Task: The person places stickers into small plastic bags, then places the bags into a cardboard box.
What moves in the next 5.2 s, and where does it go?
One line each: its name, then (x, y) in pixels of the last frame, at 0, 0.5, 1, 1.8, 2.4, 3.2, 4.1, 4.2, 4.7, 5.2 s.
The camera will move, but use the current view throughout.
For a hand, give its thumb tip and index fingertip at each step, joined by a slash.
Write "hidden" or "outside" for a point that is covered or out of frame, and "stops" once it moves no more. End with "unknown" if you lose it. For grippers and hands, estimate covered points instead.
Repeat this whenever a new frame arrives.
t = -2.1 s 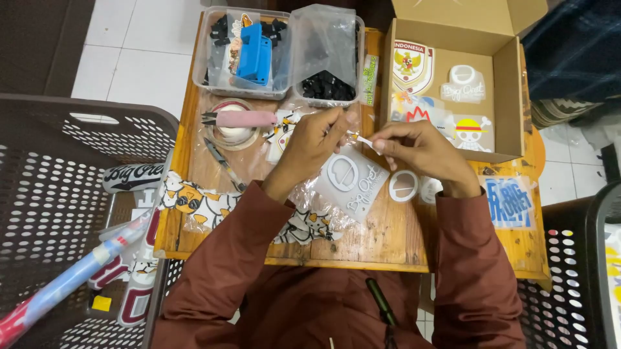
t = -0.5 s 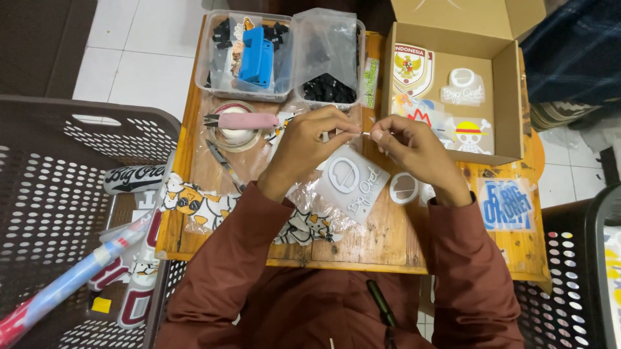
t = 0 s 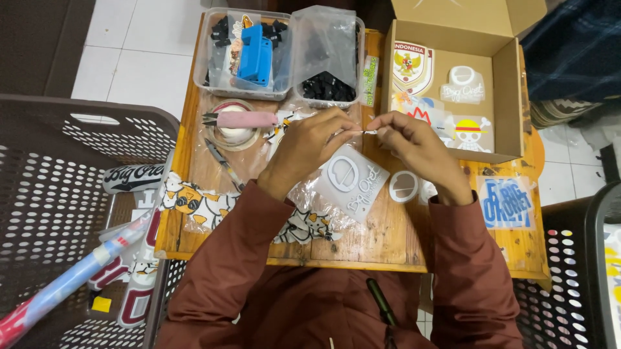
translucent Big Oret sticker sheet: (350, 182) (350, 182) (350, 182) (350, 182) (357, 189) (345, 137) (349, 136) (348, 136) stops
small white fastener with dark clasp: (369, 132) (366, 136) (368, 135) (379, 133) (383, 130) (408, 104) (382, 111) (382, 111) (383, 111) (377, 112)
left hand: (356, 132)/(355, 132) (360, 133)/(349, 138) (363, 138)/(365, 136) (367, 189)/(374, 153) (353, 193)/(366, 169) (352, 132)/(346, 125) (358, 131)/(350, 126) (360, 131)/(350, 126) (357, 127)/(346, 120) (354, 123)/(342, 126)
right hand: (383, 130)/(371, 130) (372, 136)/(368, 141) (375, 134)/(372, 142) (384, 135)/(379, 128) (391, 133)/(386, 128) (407, 104)/(408, 98) (387, 113)/(385, 108) (387, 113)/(385, 109) (387, 118)/(390, 113) (380, 119)/(382, 119)

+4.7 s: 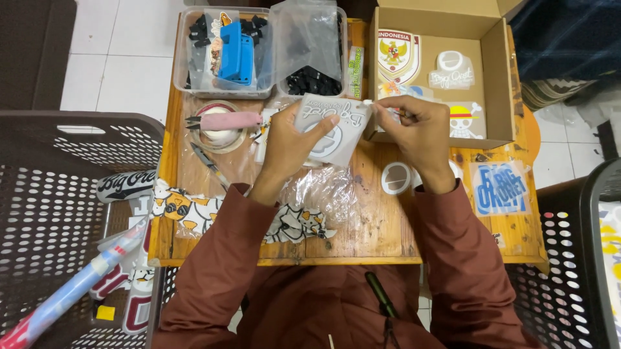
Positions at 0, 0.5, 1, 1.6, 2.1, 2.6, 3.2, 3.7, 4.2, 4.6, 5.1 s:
translucent Big Oret sticker sheet: (331, 129) (332, 126) (338, 124) (339, 124) (339, 124) (340, 124) (341, 132) (343, 142) (359, 150) (351, 162) (339, 175)
left hand: (342, 122)/(331, 114) (339, 117)/(327, 121) (339, 120)/(334, 121) (337, 120)/(334, 120) (336, 120)/(333, 120) (340, 122)/(338, 123) (335, 123)/(342, 130) (339, 131)/(346, 137) (344, 129)/(354, 128) (345, 141)/(346, 128) (338, 148)/(335, 140)
right hand: (374, 110)/(376, 105) (367, 111)/(369, 111) (363, 114)/(364, 115) (368, 111)/(368, 111) (367, 111)/(369, 110) (367, 111)/(367, 112) (374, 107)/(387, 83) (374, 111)/(370, 102) (374, 117)/(367, 114) (363, 127)/(356, 131) (355, 135)/(346, 135)

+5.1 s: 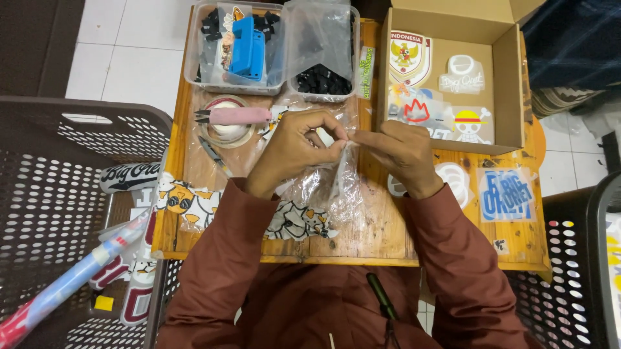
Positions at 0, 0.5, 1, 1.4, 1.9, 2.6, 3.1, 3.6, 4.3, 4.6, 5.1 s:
translucent Big Oret sticker sheet: (346, 174) (350, 173) (343, 166) (341, 155) (353, 144) (350, 145) (345, 158) (345, 156) (348, 149) (344, 157) (342, 158)
small white fastener with dark clasp: hidden (350, 139) (345, 135) (345, 127) (355, 114) (349, 122) (352, 133) (360, 131) (362, 115) (360, 125) (362, 128)
left hand: (347, 147)/(345, 139) (346, 142)/(343, 139) (334, 130)/(333, 126) (325, 117)/(332, 109) (341, 120)/(351, 114) (335, 110)/(337, 108) (343, 126)/(333, 127) (338, 119)/(333, 121) (334, 113)/(329, 117) (338, 115)/(338, 115) (346, 125)/(338, 114)
right hand: (364, 135)/(355, 135) (352, 138)/(354, 125) (350, 137)/(350, 136) (351, 129)/(347, 126) (362, 120)/(358, 114) (354, 126)/(354, 123) (366, 135)/(377, 151) (375, 132)/(381, 147) (363, 132)/(369, 119) stops

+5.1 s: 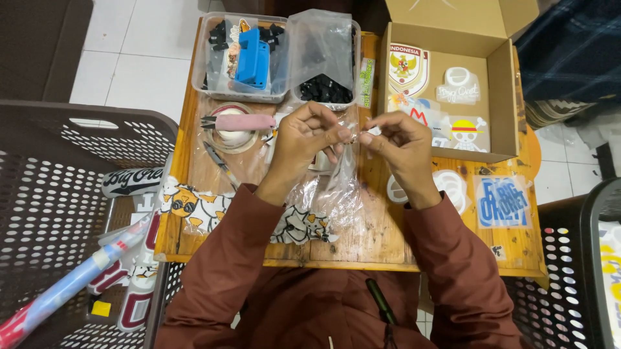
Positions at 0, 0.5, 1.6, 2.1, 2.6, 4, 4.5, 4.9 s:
translucent Big Oret sticker sheet: (343, 163) (347, 150) (344, 154) (343, 151) (345, 149) (346, 157) stops
small white fastener with dark clasp: (363, 134) (367, 131) (369, 124) (363, 121) (368, 117) (366, 128) (366, 132) (362, 121)
left hand: (348, 130)/(341, 120) (345, 130)/(340, 108) (369, 135)/(371, 119) (364, 133)/(362, 118) (359, 122)/(361, 106) (358, 126)/(344, 114) stops
right hand: (363, 137)/(368, 125) (370, 130)/(377, 128) (373, 126)/(378, 120) (370, 125)/(369, 122) (369, 124)/(379, 106) (364, 131)/(367, 123) (365, 130)/(374, 133) (364, 130)/(360, 125)

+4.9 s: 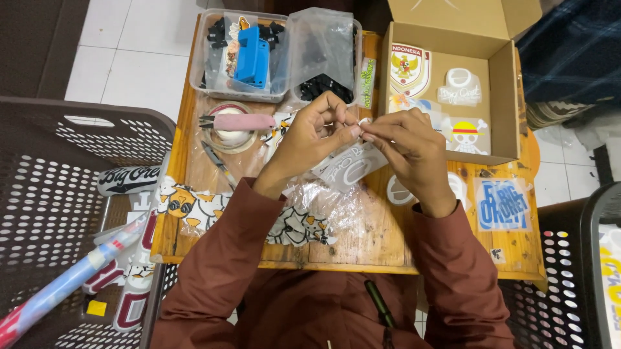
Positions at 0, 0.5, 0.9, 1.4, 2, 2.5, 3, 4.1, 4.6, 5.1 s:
translucent Big Oret sticker sheet: (350, 164) (351, 152) (351, 151) (358, 165) (366, 168) (366, 163) (359, 154) (366, 145) (368, 149) (357, 151)
small white fastener with dark clasp: (363, 123) (364, 123) (369, 132) (378, 145) (385, 150) (382, 139) (374, 136) (376, 128) (377, 130) (382, 133)
left hand: (358, 130)/(343, 118) (362, 130)/(366, 115) (361, 130)/(366, 129) (370, 139)/(370, 141) (378, 146)/(375, 146) (376, 141)/(378, 139) (365, 138)/(366, 138) (357, 146)/(347, 139) (356, 145)/(347, 139) (376, 160)/(375, 104)
right hand: (365, 132)/(361, 128) (373, 127)/(368, 126) (378, 130)/(373, 132) (384, 138)/(374, 149) (387, 145)/(379, 160) (389, 140)/(377, 146) (377, 135)/(369, 133) (396, 119)/(386, 128) stops

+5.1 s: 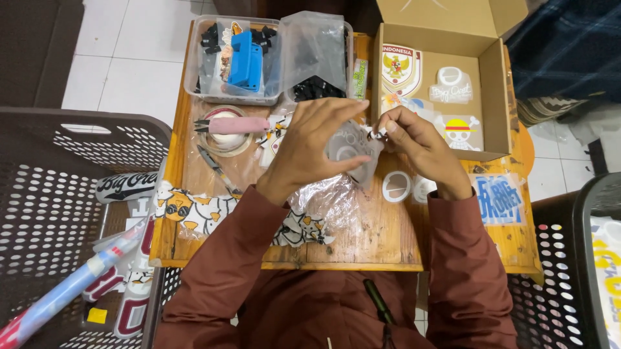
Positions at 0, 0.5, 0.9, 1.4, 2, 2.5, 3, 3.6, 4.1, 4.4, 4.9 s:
translucent Big Oret sticker sheet: (352, 152) (357, 154) (356, 176) (352, 171) (360, 171) (360, 172) (346, 171) (346, 184) (346, 162) (350, 157) (346, 150)
small white fastener with dark clasp: (376, 134) (372, 135) (365, 147) (356, 140) (354, 138) (357, 145) (356, 137) (364, 140) (355, 126) (358, 123) (356, 119)
left hand: (371, 160)/(367, 105) (362, 143)/(364, 137) (353, 156)/(360, 153) (350, 136)/(352, 139) (347, 138)/(347, 121) (352, 140)/(351, 128) (353, 131)/(354, 122) (362, 154)/(365, 132) (346, 123)/(351, 114) (345, 127)/(347, 116) (337, 118)/(340, 111)
right hand: (389, 123)/(378, 129) (387, 123)/(376, 122) (380, 129)/(368, 128) (382, 130)/(365, 134) (366, 149)/(368, 126) (369, 144)/(370, 129) (373, 131)/(373, 123) (374, 126)/(375, 119) (365, 128)/(364, 125) (371, 121)/(372, 122) (370, 121)/(372, 118)

